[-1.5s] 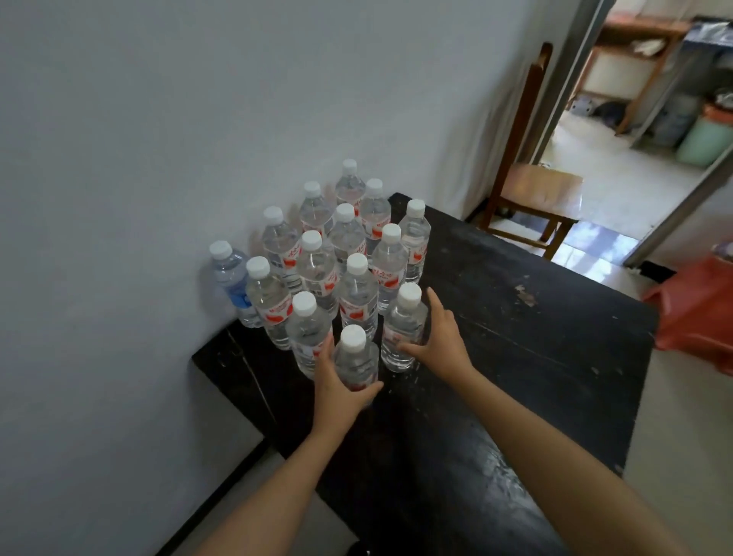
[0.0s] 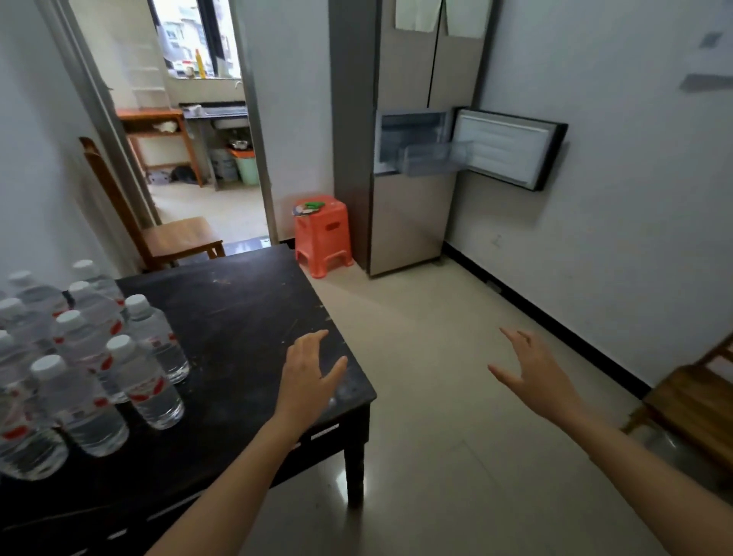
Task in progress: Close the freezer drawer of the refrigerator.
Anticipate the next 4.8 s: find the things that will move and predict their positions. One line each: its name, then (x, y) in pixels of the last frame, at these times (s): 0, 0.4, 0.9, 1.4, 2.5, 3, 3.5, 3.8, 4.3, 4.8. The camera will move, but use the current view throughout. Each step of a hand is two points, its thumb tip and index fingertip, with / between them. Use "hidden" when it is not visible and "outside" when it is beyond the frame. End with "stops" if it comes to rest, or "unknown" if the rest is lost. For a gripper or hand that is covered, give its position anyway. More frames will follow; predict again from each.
left hand: (343, 358)/(325, 331) (441, 343)/(409, 323) (422, 309)/(397, 288) (447, 236)/(423, 235) (444, 186)/(424, 191) (434, 171)/(422, 176) (437, 167)/(426, 171) (439, 162)/(428, 156) (432, 173)/(422, 154) (433, 172)/(424, 150)
right hand: (489, 364)/(502, 326) (576, 356)/(582, 318) (547, 299)/(550, 271) (539, 246)/(543, 227) (500, 188)/(499, 180) (478, 166)/(479, 160) (467, 165)/(467, 157) (461, 158)/(460, 148) (456, 169)/(452, 151) (457, 167)/(452, 149)

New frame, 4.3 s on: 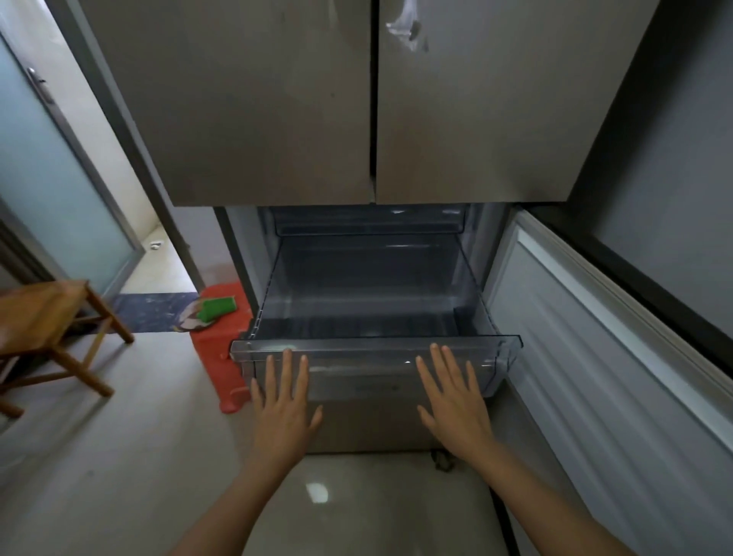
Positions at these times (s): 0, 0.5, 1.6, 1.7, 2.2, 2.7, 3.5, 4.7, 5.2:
clear plastic freezer drawer: (374, 332) (378, 333) (375, 275) (375, 273) (370, 269) (361, 265) stops
freezer compartment door: (619, 395) (619, 395) (619, 395) (619, 395) (619, 395) (619, 395) (713, 516) (303, 473) (331, 334)
left hand: (321, 423)/(300, 358) (327, 417)/(304, 350) (336, 293)/(315, 248) (337, 290)/(315, 246) (333, 282)/(319, 243) (352, 310)/(338, 284) (324, 375)/(313, 328) (211, 553)/(252, 448) (240, 376)/(234, 327)
right hand: (421, 422)/(423, 358) (433, 406)/(428, 350) (418, 321)/(411, 274) (411, 311)/(407, 267) (403, 281)/(397, 246) (481, 382)/(475, 324) outside (358, 464)/(355, 391) (294, 324)/(271, 282)

